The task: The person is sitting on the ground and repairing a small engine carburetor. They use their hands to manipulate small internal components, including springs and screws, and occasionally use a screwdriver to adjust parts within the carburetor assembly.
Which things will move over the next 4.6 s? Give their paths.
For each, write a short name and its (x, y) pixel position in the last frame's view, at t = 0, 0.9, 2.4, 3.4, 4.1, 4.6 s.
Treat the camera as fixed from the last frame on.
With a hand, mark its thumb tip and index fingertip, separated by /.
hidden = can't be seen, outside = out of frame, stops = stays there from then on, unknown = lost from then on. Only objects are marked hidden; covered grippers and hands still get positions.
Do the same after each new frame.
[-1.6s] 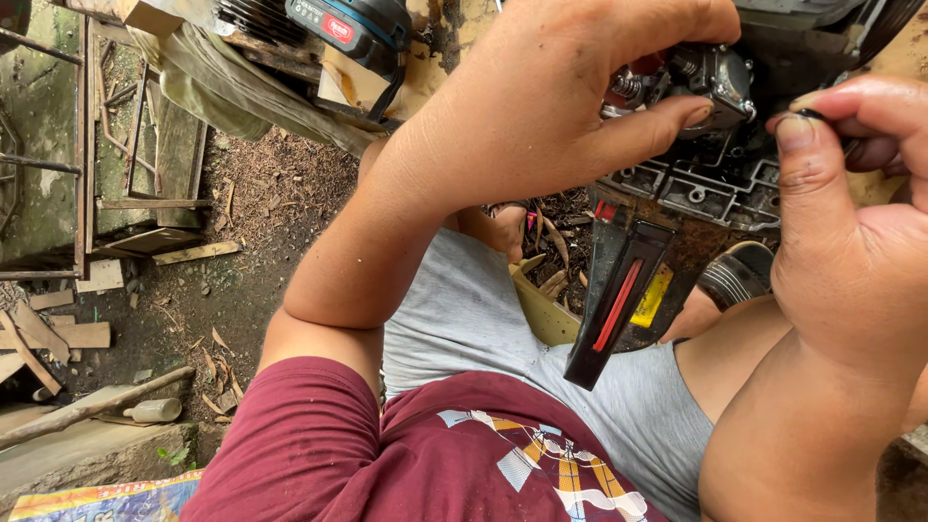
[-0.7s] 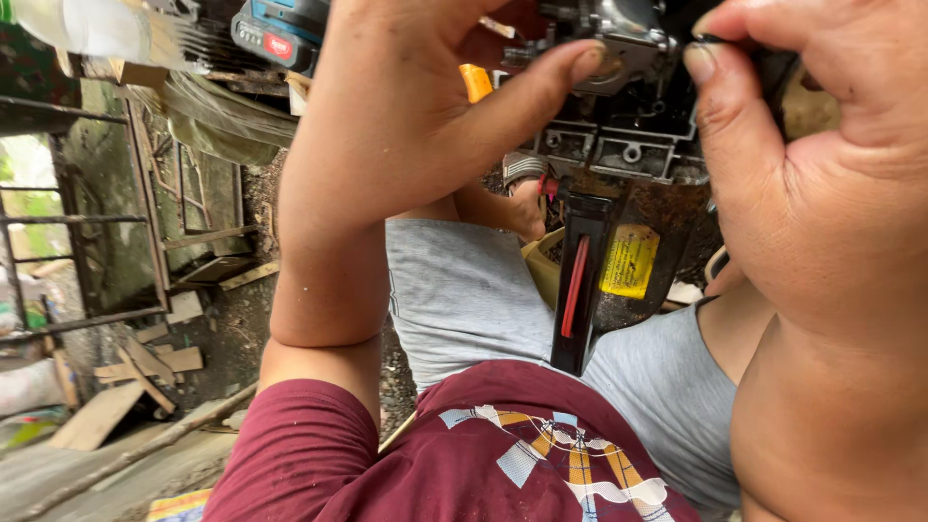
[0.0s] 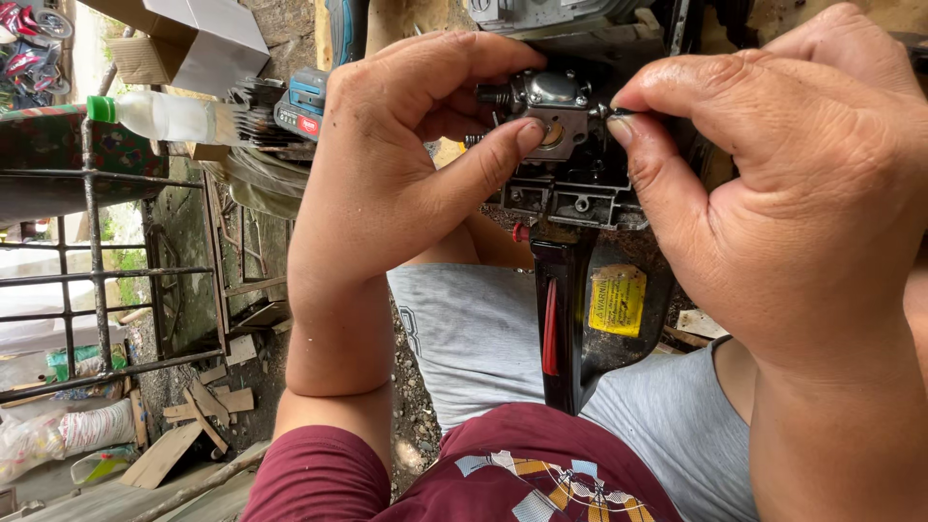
small metal carburetor: (548, 116) (510, 130) (499, 148) (516, 131) (513, 143) (521, 139)
black rubber fuel hose: (621, 112) (655, 107) (669, 107) (615, 138) (629, 119) (628, 118)
left hand: (529, 130)/(531, 64) (496, 130)/(486, 71) (501, 203)/(485, 90) (520, 167)/(490, 90) (497, 188)/(496, 88) (509, 181)/(488, 114)
right hand: (683, 151)/(676, 121) (673, 161)/(672, 127) (682, 162)/(684, 132) (639, 180)/(626, 149) (645, 166)/(639, 141) (637, 167)/(639, 139)

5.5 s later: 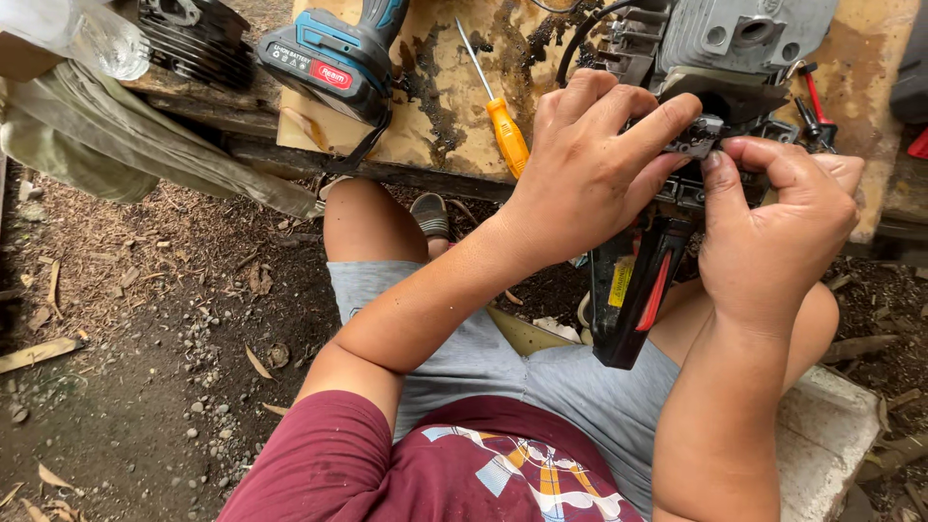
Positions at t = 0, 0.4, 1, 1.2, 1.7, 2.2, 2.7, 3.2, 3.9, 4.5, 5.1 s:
black rubber fuel hose: (719, 146) (721, 146) (724, 151) (724, 151) (725, 151) (727, 156) (725, 157) (720, 162) (720, 155) (714, 153) (707, 171)
left hand: (673, 164)/(691, 103) (681, 163)/(700, 101) (686, 159)/(702, 97) (684, 158)/(702, 96) (681, 161)/(706, 100) (684, 164)/(707, 101) (684, 164)/(710, 100) (684, 168)/(722, 102) (682, 168)/(716, 105) (675, 170)/(709, 106) (667, 177)/(706, 113)
right hand: (712, 173)/(729, 162) (710, 165)/(731, 152) (716, 165)/(767, 131) (712, 167)/(772, 144) (716, 168)/(738, 160) (722, 178)/(741, 169) (723, 176)/(735, 169) (711, 174)/(729, 178) (721, 167)/(729, 184) (715, 167)/(724, 175) (703, 177)/(721, 190)

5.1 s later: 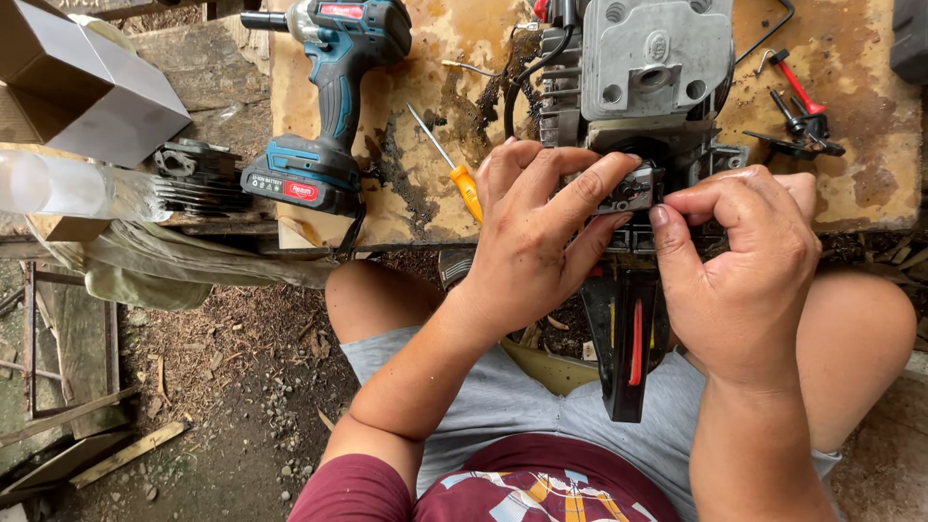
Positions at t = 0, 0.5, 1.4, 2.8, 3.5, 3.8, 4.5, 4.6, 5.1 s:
small metal carburetor: (631, 190) (634, 194) (626, 189) (649, 173) (643, 175) (642, 184) (641, 201) stops
black rubber fuel hose: (660, 200) (663, 194) hidden (688, 199) hidden hidden hidden hidden (681, 181)
left hand: (617, 217)/(630, 156) (616, 223)/(636, 159) (616, 213)/(625, 155) (643, 207)/(634, 140) (641, 206)/(631, 148) (639, 214)/(635, 152) (639, 225)/(636, 170) (638, 228)/(637, 172) (632, 229)/(638, 171)
right hand: (658, 206)/(678, 218) (667, 199)/(685, 221) (742, 218)/(737, 200) (717, 219)/(702, 184) (702, 236)/(690, 208) (711, 241)/(695, 206) (708, 230)/(690, 196) (710, 226)/(692, 193) (693, 190)/(697, 173)

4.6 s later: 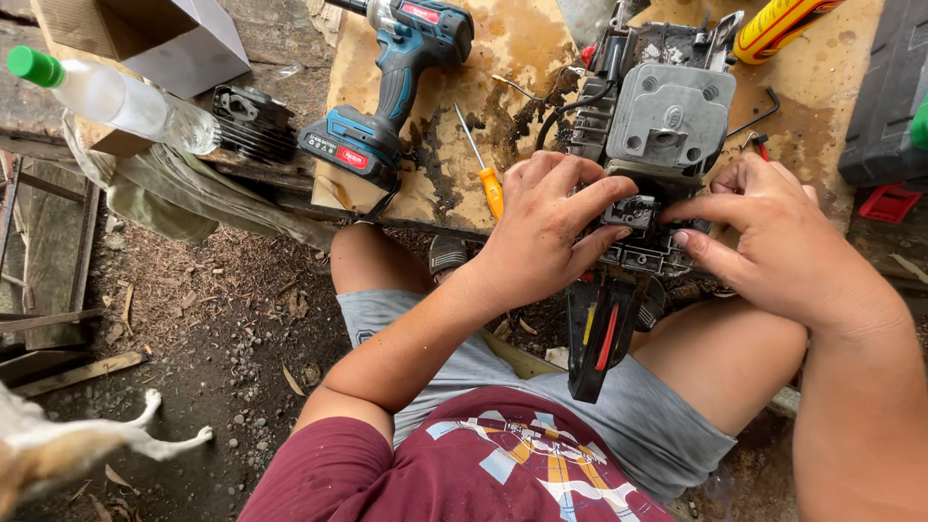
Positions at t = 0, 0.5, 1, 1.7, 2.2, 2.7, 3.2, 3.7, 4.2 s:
small metal carburetor: (629, 213) (632, 214) (630, 213) (628, 212) (632, 212) (634, 208) (637, 200) (638, 193) (640, 207)
left hand: (623, 234)/(631, 187) (618, 235)/(633, 187) (616, 236)/(635, 188) (614, 238)/(634, 189) (621, 237)/(632, 188) (617, 228)/(633, 188) (627, 215)/(633, 182) (619, 223)/(638, 189) (628, 226)/(640, 185)
right hand: (681, 249)/(673, 218) (674, 215)/(679, 201) (666, 217)/(692, 208) (660, 220)/(673, 215) (660, 216)/(676, 212) (664, 218)/(682, 210) (667, 218)/(685, 208) (675, 216)/(695, 202) (666, 218)/(684, 201)

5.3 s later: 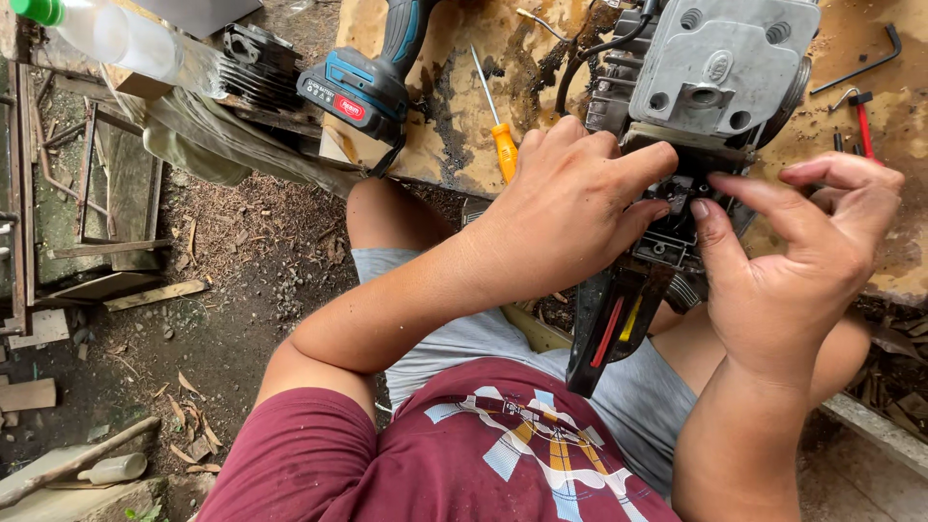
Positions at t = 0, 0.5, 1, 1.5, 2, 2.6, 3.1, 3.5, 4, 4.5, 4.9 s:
small metal carburetor: (667, 193) (678, 187) (685, 179) (683, 180) (680, 179) (673, 182) (700, 178) (699, 194) (701, 190) (697, 190) (695, 184)
black rubber fuel hose: (703, 188) (744, 186) (742, 191) (707, 198) (687, 207) (693, 205) (705, 199) (710, 202) (714, 203) (710, 202) (706, 208)
left hand: (657, 209)/(661, 167) (656, 210)/(677, 162) (628, 205)/(685, 177) (629, 207)/(700, 150) (635, 208)/(688, 162) (623, 211)/(671, 187) (643, 217)/(700, 190) (645, 219)/(725, 165) (647, 210)/(727, 146) (641, 211)/(723, 151) (654, 209)/(700, 139)
right hand: (694, 212)/(721, 191) (731, 200)/(748, 196) (734, 203)/(752, 189) (706, 213)/(726, 193) (693, 225)/(710, 207) (695, 222)/(712, 207) (705, 218)/(726, 197) (710, 219)/(730, 192) (714, 219)/(734, 190) (713, 220)/(731, 192) (713, 229)/(725, 200)

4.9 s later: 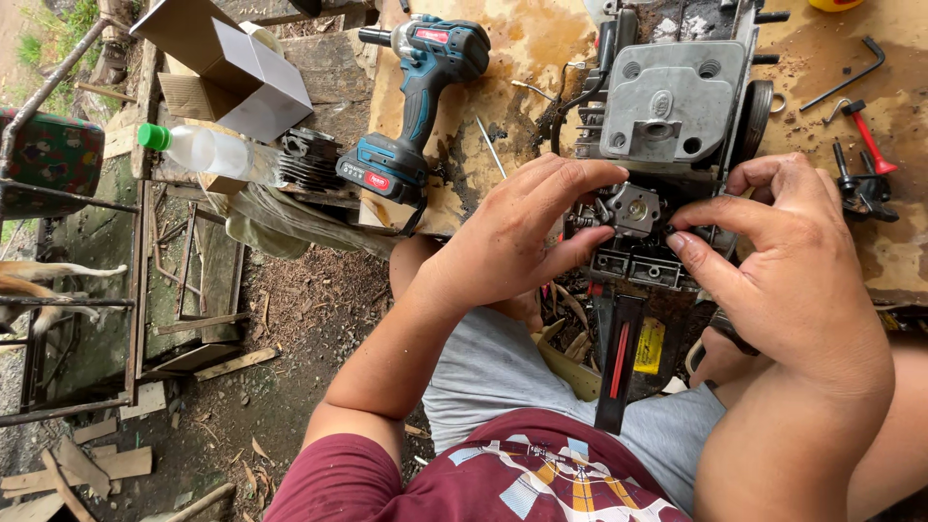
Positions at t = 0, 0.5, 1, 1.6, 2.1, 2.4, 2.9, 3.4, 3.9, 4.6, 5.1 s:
small metal carburetor: (631, 209) (628, 207) (656, 211) (645, 205) (669, 208) (678, 216) (665, 208) (669, 216) (662, 207) stops
black rubber fuel hose: (670, 229) (672, 225) (678, 223) (679, 222) (678, 215) (680, 221) (695, 215) (708, 213) (717, 209) (709, 208) (715, 214)
left hand: (605, 236)/(619, 171) (613, 216)/(604, 158) (611, 234)/(657, 204) (630, 235)/(644, 162) (621, 241)/(678, 163) (626, 248)/(685, 190) (637, 246)/(665, 177) (637, 240)/(680, 185) (626, 234)/(674, 177) (630, 227)/(681, 174) (628, 228)/(688, 173)
right hand: (681, 247)/(685, 219) (678, 245)/(689, 212) (678, 236)/(692, 210) (680, 240)/(691, 207) (684, 236)/(694, 206) (686, 236)/(694, 208) (700, 231)/(712, 202) (715, 223)/(724, 198) (725, 220)/(733, 199) (715, 222)/(725, 203) (720, 227)/(731, 203)

